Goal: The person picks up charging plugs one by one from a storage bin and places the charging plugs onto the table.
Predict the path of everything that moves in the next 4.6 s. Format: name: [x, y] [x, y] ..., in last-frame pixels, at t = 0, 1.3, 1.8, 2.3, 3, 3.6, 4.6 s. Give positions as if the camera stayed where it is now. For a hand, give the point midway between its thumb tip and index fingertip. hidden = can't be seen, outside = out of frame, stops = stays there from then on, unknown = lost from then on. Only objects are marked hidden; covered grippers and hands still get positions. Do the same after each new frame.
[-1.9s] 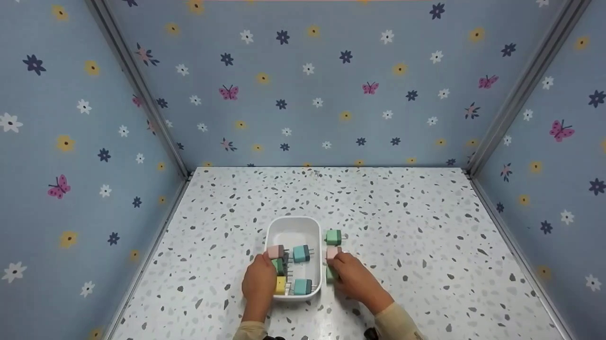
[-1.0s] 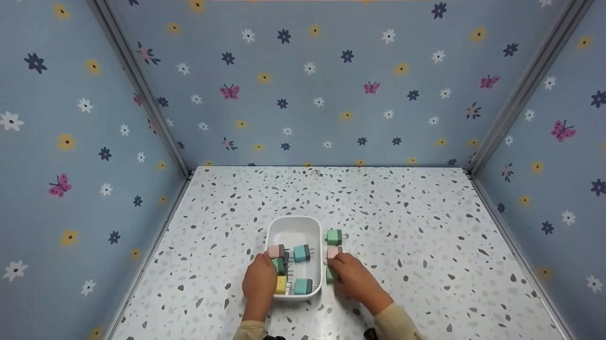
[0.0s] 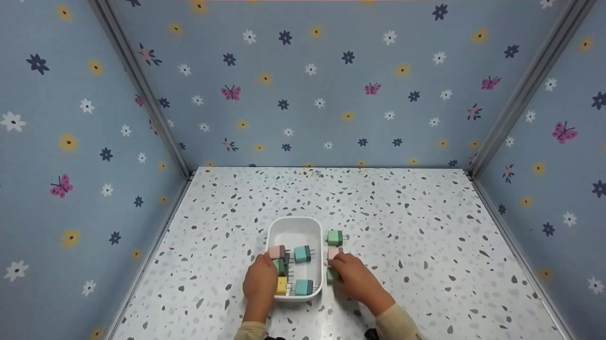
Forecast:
right hand: [324, 265] [299, 265] [296, 272] [295, 278] [293, 280] [293, 280] [297, 274]

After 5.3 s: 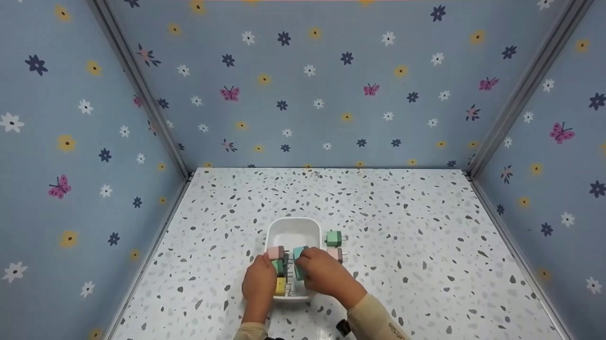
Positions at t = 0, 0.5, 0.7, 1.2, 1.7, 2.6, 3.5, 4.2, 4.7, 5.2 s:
teal charging plug: [300, 272] [302, 271] [305, 270] [311, 270] [319, 269] [330, 270] [341, 270] [348, 270] [353, 272] [353, 275]
right hand: [296, 267] [299, 265] [301, 264] [308, 265] [313, 263] [324, 263] [335, 263] [342, 263] [346, 266] [348, 268]

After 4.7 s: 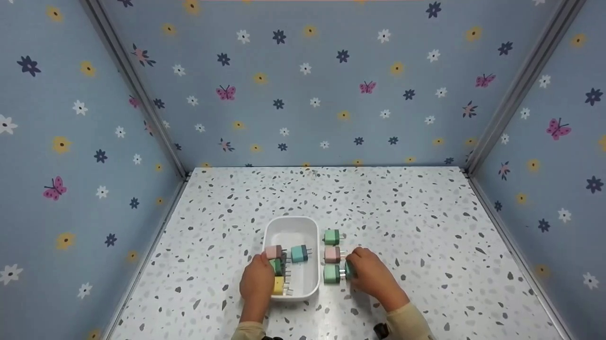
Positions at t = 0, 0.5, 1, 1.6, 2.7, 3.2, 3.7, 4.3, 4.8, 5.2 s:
right hand: [344, 264] [345, 266] [345, 268] [344, 268] [344, 260] [333, 253] [318, 247] [304, 250] [296, 249] [294, 248]

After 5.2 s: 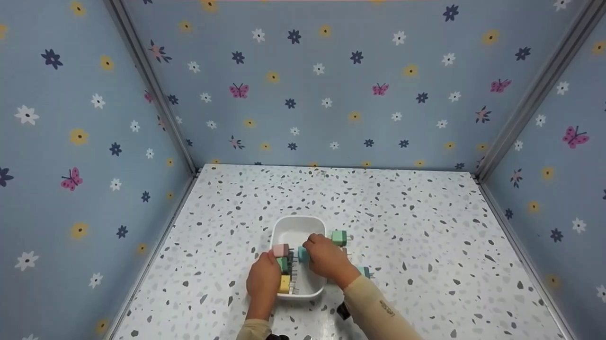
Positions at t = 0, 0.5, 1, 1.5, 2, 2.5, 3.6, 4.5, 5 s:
teal charging plug: [303, 254] [303, 254] [302, 254] [302, 254] [302, 254] [303, 253] [308, 252] [318, 250] [324, 249]
right hand: [301, 248] [299, 247] [299, 245] [299, 244] [299, 247] [299, 250] [303, 249] [313, 246] [319, 244]

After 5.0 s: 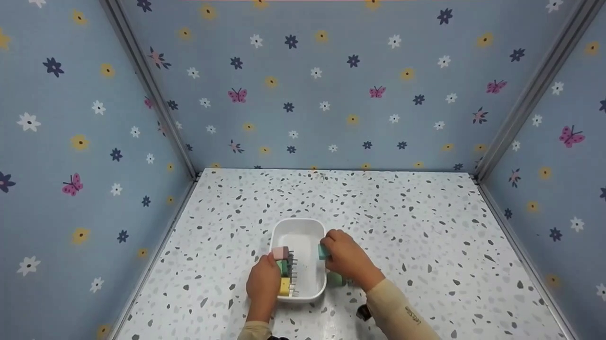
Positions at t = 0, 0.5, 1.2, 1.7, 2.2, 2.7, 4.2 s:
teal charging plug: [324, 251] [330, 251] [340, 253] [346, 254] [350, 255] [355, 256] [357, 259]
right hand: [318, 246] [323, 247] [334, 249] [334, 251] [343, 252] [348, 252] [353, 252]

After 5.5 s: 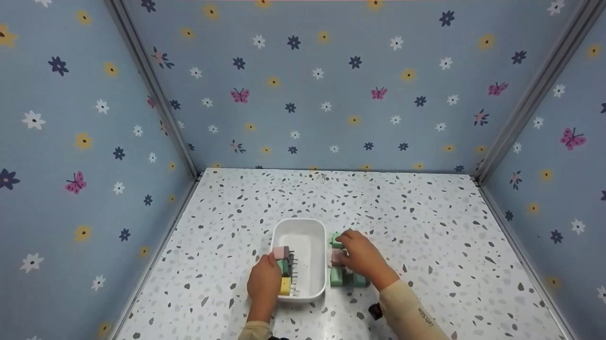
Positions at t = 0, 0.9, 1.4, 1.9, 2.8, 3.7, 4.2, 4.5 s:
right hand: [330, 243] [305, 246] [291, 248] [283, 248] [277, 246] [277, 246] [281, 243] [283, 242]

